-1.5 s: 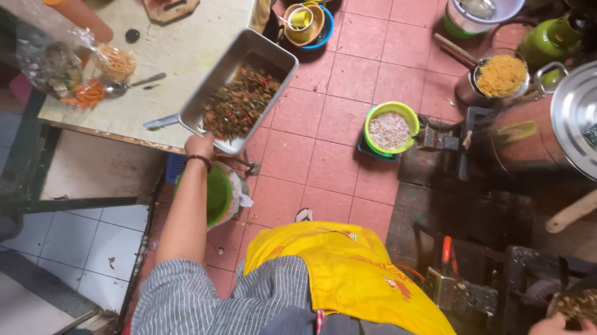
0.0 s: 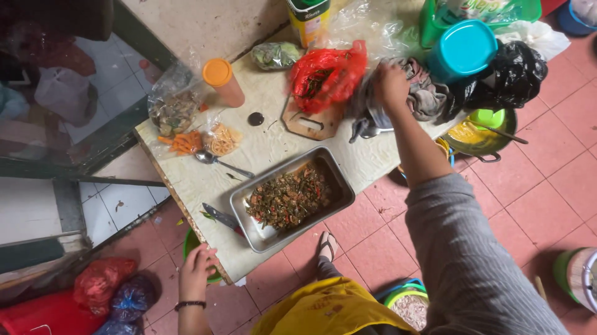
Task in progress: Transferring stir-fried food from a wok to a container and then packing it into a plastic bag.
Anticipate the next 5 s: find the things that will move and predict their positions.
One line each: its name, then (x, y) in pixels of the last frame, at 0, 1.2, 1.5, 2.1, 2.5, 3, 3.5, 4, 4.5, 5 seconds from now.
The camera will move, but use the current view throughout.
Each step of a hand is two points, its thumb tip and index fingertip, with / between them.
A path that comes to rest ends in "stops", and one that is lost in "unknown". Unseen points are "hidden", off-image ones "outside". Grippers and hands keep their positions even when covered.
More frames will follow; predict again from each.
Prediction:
small gray striped cloth: (375, 98) outside outside outside outside outside outside outside outside outside
left hand: (202, 252)/(205, 246) outside outside outside outside outside outside outside outside outside
right hand: (377, 77)/(378, 74) outside outside outside outside outside outside outside outside outside

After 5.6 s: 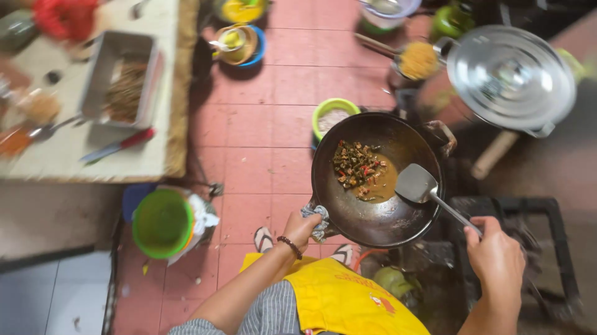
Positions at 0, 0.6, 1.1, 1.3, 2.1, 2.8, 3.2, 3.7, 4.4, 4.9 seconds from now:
small gray striped cloth: (316, 221) (181, 186) (162, 147) (167, 136) (137, 130) (114, 132) (108, 144) (117, 143) (119, 148) (126, 146)
long metal spatula: (437, 198) (230, 108) (162, 55) (146, 36) (102, 22) (66, 26) (60, 27) (63, 29) hidden hidden
black two-handled wok: (378, 180) (157, 128) (125, 82) (123, 68) (73, 50) (20, 44) (31, 47) (62, 52) (76, 59) (70, 63)
left hand: (320, 215)/(326, 212) (176, 179)/(179, 177) (154, 137)/(157, 135) (153, 129)/(159, 126) (117, 123)/(125, 119) (94, 128)/(104, 125) (84, 145)/(89, 145) (105, 140)/(111, 139) (115, 144)/(117, 139) (122, 142)/(123, 135)
right hand: (469, 228)/(478, 223) (256, 105)/(260, 103) (173, 38)/(179, 42) (151, 19)/(160, 23) (109, 11)/(115, 11) (72, 9)/(76, 9) (64, 14)/(70, 12) (71, 13)/(74, 12) (66, 6)/(75, 7) (47, 35)/(56, 34)

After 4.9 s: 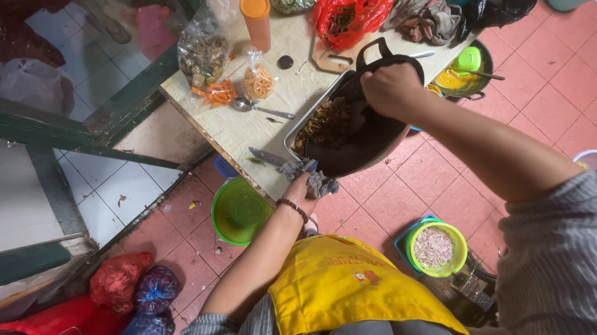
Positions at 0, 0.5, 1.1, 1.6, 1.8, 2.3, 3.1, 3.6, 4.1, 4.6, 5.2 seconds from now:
small gray striped cloth: (311, 178) (309, 196) (291, 192) (280, 198) (280, 197) (280, 189) (278, 189) (275, 189) (289, 189) (296, 195) (308, 202)
long metal spatula: hidden (412, 109) (400, 124) (407, 137) (410, 137) (408, 147) (369, 167) (366, 168) (363, 166) (360, 168) (327, 148)
black two-handled wok: (362, 119) (369, 135) (358, 141) (361, 150) (361, 150) (364, 142) (364, 142) (364, 142) (364, 142) (361, 139) (358, 138)
left hand: (312, 172)/(317, 166) (310, 193)/(314, 188) (294, 193)/(298, 193) (283, 198)/(276, 201) (283, 196)/(283, 194) (281, 185)/(285, 191) (278, 183)/(283, 187) (277, 186)/(252, 195) (280, 181)/(281, 184) (284, 181)/(290, 184) (290, 187)/(297, 189)
right hand: (373, 86)/(379, 87) (431, 79)/(439, 86) (424, 102)/(427, 103) (432, 122)/(435, 124) (433, 126)/(438, 129) (427, 134)/(433, 136) (392, 160)/(401, 157) (380, 166)/(389, 161) (378, 168)/(387, 163) (374, 170)/(383, 165) (345, 153)/(348, 147)

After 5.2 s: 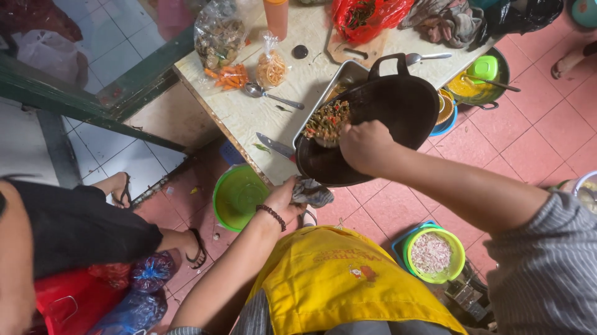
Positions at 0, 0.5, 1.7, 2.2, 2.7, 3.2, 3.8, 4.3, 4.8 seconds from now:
small gray striped cloth: (311, 193) (319, 201) (309, 220) stops
long metal spatula: (336, 139) (327, 132) (329, 156) (335, 158) (404, 129) (398, 126) (349, 143) (339, 148) (352, 145)
black two-handled wok: (368, 130) (362, 135) (361, 160) (356, 162) (353, 164) (358, 164) stops
left hand: (294, 176)/(301, 179) (305, 188)/(308, 189) (301, 204)/(305, 204) (299, 205)/(306, 207) (298, 204)/(307, 206) (298, 205)/(307, 206) (300, 206)/(310, 208) (305, 206)/(318, 207) (302, 207)/(312, 209)
right hand: (353, 145)/(357, 139) (340, 134)/(345, 129) (351, 158)/(326, 144) (349, 166)/(347, 165) (426, 108)/(429, 106) (418, 117)/(418, 109) (372, 155)/(376, 151) (357, 163)/(360, 158) (384, 147)/(382, 139)

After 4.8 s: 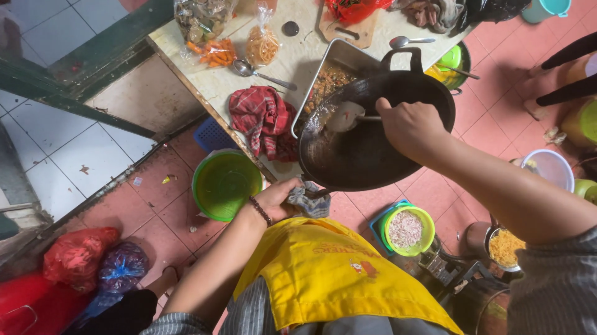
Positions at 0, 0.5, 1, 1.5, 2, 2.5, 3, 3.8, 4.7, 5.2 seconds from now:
small gray striped cloth: (310, 199) (308, 200) (309, 200) (314, 199) (309, 197) (307, 184) (380, 221) outside outside (363, 326)
long metal spatula: (360, 117) (361, 107) (368, 112) (401, 86) (469, 99) (449, 123) (519, 237) outside outside outside
black two-handled wok: (376, 131) (379, 136) (378, 133) (374, 134) (378, 139) (379, 134) (481, 214) outside outside outside
left hand: (304, 184)/(314, 186) (303, 185)/(316, 187) (303, 184)/(317, 187) (305, 184)/(313, 185) (299, 182)/(311, 185) (296, 180)/(307, 170) (355, 201)/(363, 190) outside outside (359, 302)/(352, 299)
right hand: (393, 118)/(391, 111) (398, 115)/(396, 106) (398, 116)/(398, 112) (433, 107)/(442, 99) (510, 135)/(506, 139) (467, 169)/(455, 169) (506, 293)/(491, 286) outside outside outside

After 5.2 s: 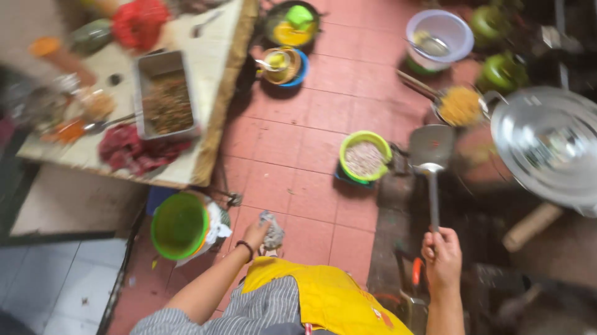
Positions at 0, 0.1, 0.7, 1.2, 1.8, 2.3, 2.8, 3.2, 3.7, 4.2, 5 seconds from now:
rectangular steel food tray: (166, 95) (166, 95) (166, 95) (166, 95) (191, 122) (173, 117) (150, 88) (150, 88) (150, 88) hidden hidden
small gray striped cloth: (271, 232) (241, 231) (149, 265) (156, 200) (159, 160) (141, 162) (119, 160) (159, 151) (190, 112) hidden hidden
long metal spatula: (433, 177) (370, 150) (154, 110) (161, 83) (157, 108) (160, 106) (180, 109) (223, 88) (490, 239) outside outside
left hand: (270, 220)/(270, 224) (238, 222)/(239, 225) (145, 265)/(152, 262) (152, 205)/(163, 202) (171, 156)/(161, 167) (144, 158)/(136, 166) (142, 158)/(128, 167) (173, 160)/(165, 156) (260, 132)/(260, 138) (520, 334)/outside (562, 322)/(542, 310)
right hand: (437, 234)/(435, 230) (389, 204)/(388, 202) (178, 114)/(170, 110) (183, 84)/(182, 83) (183, 108)/(182, 106) (207, 111)/(187, 107) (217, 123)/(210, 116) (255, 121)/(254, 118) (445, 265)/(459, 271) outside outside

